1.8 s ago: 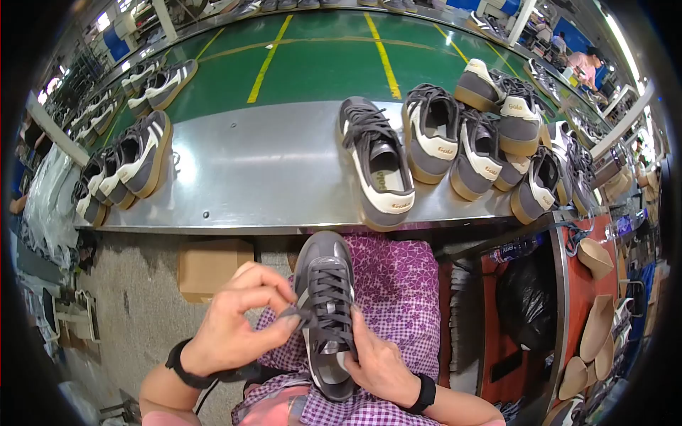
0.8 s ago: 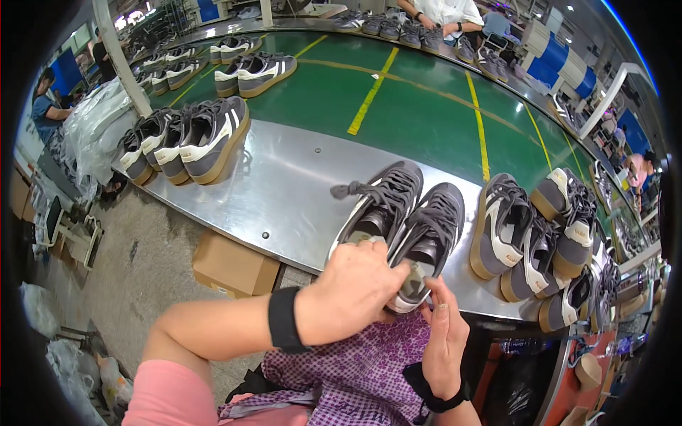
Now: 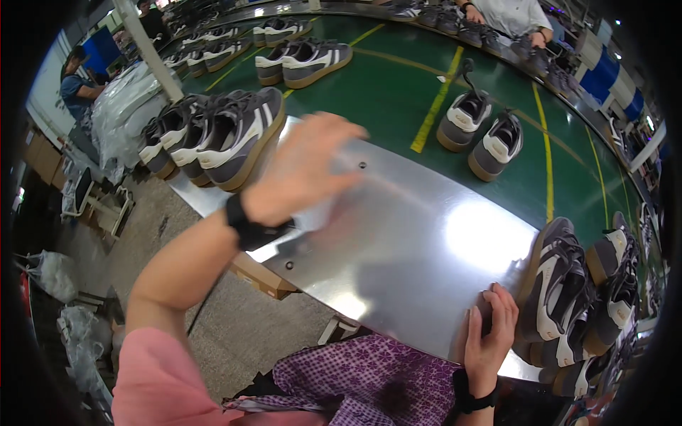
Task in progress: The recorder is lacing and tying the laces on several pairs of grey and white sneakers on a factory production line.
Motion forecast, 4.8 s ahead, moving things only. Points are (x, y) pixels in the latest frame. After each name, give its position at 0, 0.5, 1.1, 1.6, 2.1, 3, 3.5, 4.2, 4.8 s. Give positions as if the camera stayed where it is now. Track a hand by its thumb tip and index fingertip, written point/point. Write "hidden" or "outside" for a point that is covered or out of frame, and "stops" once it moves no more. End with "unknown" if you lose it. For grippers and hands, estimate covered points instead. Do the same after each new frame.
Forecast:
grey and white sneaker: (197, 141) (226, 160) (425, 278) (387, 398) (366, 419) stops
grey and white sneaker: (243, 136) (285, 172) (495, 301) (494, 310) stops
left hand: (352, 174)/(352, 131) (272, 230)/(255, 195) (405, 295)/(392, 241) (347, 409)/(361, 367) outside/(338, 386) (355, 404)/(345, 400) (348, 413)/(340, 407) outside/(309, 419) outside
right hand: (477, 314)/(486, 297) (458, 322)/(468, 303) (458, 358)/(497, 341) (367, 417)/(431, 388) outside/(411, 406) (386, 414)/(390, 411) outside/(385, 425) outside outside

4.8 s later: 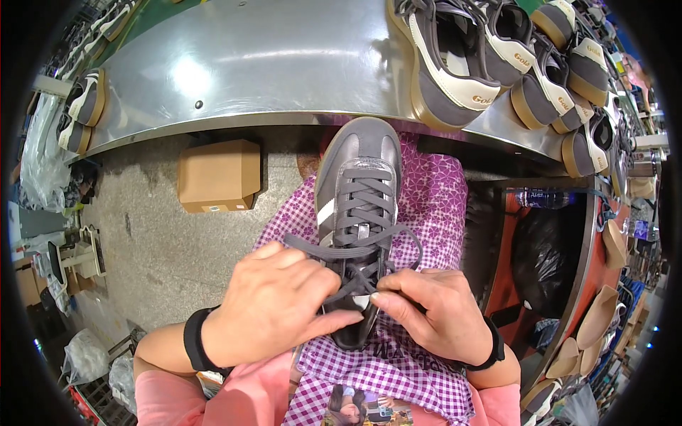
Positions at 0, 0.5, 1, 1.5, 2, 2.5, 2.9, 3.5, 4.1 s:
grey and white sneaker: (358, 229) (353, 220) (351, 224) (351, 226) (369, 222) (343, 231) (372, 211) (382, 223) (341, 210)
left hand: (332, 302)/(321, 298) (323, 333)/(312, 328) (338, 338)/(324, 319) (365, 305)/(363, 276) (282, 302)/(273, 272) (322, 291)/(313, 277) (392, 370)/(401, 343) (317, 237)/(325, 221) (272, 205)/(280, 198)
right hand: (375, 307)/(388, 302) (426, 335)/(418, 325) (422, 294)/(427, 276) (411, 306)/(416, 280) (367, 370)/(383, 341) (467, 344)/(469, 340) (490, 312)/(535, 260) (376, 286)/(385, 282) (341, 277)/(375, 218)

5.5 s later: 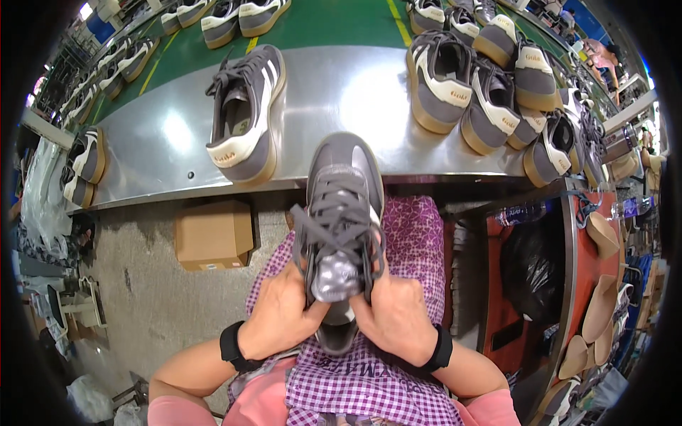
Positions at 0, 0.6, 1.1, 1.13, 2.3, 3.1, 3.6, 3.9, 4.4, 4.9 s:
grey and white sneaker: (343, 240) (336, 273) (333, 268) (332, 269) (329, 250) (336, 271) stops
left hand: (326, 299)/(316, 261) (324, 333)/(329, 316) (321, 330)/(314, 298) (318, 341)/(311, 312) (318, 257)/(307, 246) (320, 287)/(318, 267) (312, 289)/(307, 271) (321, 303)/(320, 279) (308, 307)/(299, 284) (324, 315)/(309, 301)
right hand: (355, 293)/(379, 244) (348, 334)/(369, 274) (348, 343)/(352, 306) (350, 356)/(353, 327) (342, 322)/(355, 260) (361, 274)/(367, 264) (367, 273)/(378, 269) (349, 292)/(366, 279) (360, 282)/(372, 275) (387, 329)/(388, 318)

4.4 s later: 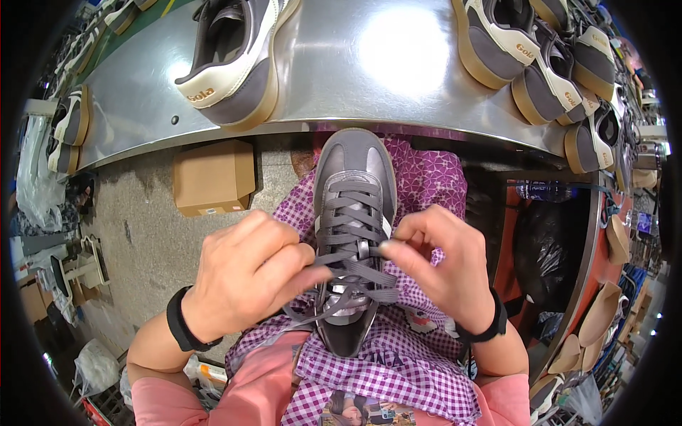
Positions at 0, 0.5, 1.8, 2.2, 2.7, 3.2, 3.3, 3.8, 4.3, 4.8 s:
grey and white sneaker: (353, 241) (351, 242) (352, 245) (348, 244) (344, 256) (355, 242) (348, 245) (355, 231) (356, 242) (365, 244)
left hand: (314, 284)/(304, 261) (332, 293)/(316, 279) (267, 378)/(258, 368) (334, 323)/(325, 294) (113, 349)/(93, 286) (315, 315)/(298, 291) (306, 304)/(293, 278) (403, 390)/(406, 371) (342, 322)/(320, 311) (316, 314)/(306, 308)
right hand: (379, 257)/(394, 249) (410, 324)/(411, 311) (443, 350)/(431, 346) (414, 315)/(411, 306) (367, 320)/(376, 292) (351, 309)/(349, 285) (375, 329)/(369, 311) (553, 330)/(555, 304) (395, 355)/(392, 343) (359, 365)/(353, 346)

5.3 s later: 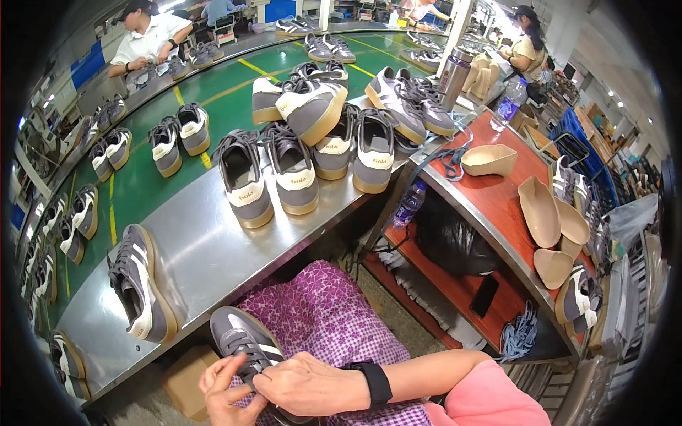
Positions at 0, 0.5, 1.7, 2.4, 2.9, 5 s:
grey and white sneaker: (142, 282) (142, 282) (115, 190) (128, 184) stops
grey and white sneaker: (252, 357) (265, 360) (135, 172) (147, 170) stops
grey and white sneaker: (165, 146) (165, 146) (165, 146) (165, 131) (158, 245) (237, 360)
grey and white sneaker: (193, 129) (193, 129) (193, 129) (195, 119) (204, 221) (202, 244)
left hand: (260, 396)/(255, 388) (200, 357)/(182, 338) (139, 186)/(127, 162) (202, 157)/(187, 142) (138, 238)/(126, 219) (258, 394)/(215, 359)
right hand: (267, 390)/(275, 382) (301, 391)/(283, 352) (231, 258)/(222, 243) (230, 257)/(222, 243) (245, 237)/(241, 208) (272, 387)/(249, 328)

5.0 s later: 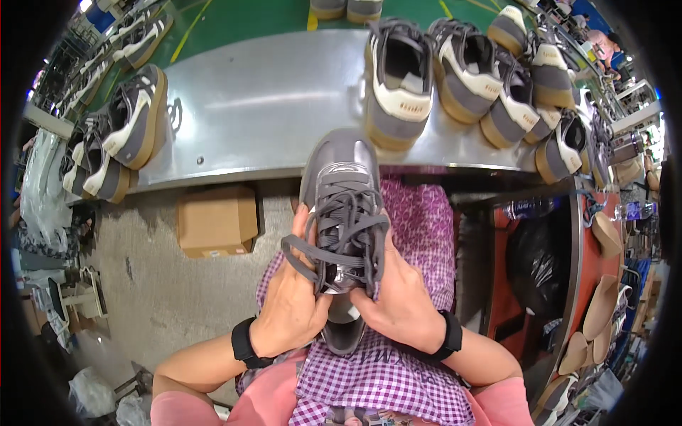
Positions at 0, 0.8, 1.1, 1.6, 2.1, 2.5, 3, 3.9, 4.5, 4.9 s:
grey and white sneaker: (342, 240) (345, 260) stops
left hand: (325, 286)/(313, 223) (341, 320)/(331, 302) (328, 264)/(316, 257) (335, 277)/(318, 269) (301, 269)/(289, 270) (339, 280)/(329, 273) (335, 309)/(325, 294) (335, 333)/(323, 308) (320, 360)/(312, 355) (278, 361)/(283, 345)
right hand: (351, 289)/(382, 214) (378, 323)/(377, 303) (387, 272)/(396, 261) (373, 271)/(386, 270) (380, 268)/(389, 275) (371, 276)/(388, 273) (376, 291)/(382, 279) (365, 338)/(374, 318) (417, 340)/(409, 341) (431, 296)/(420, 306)

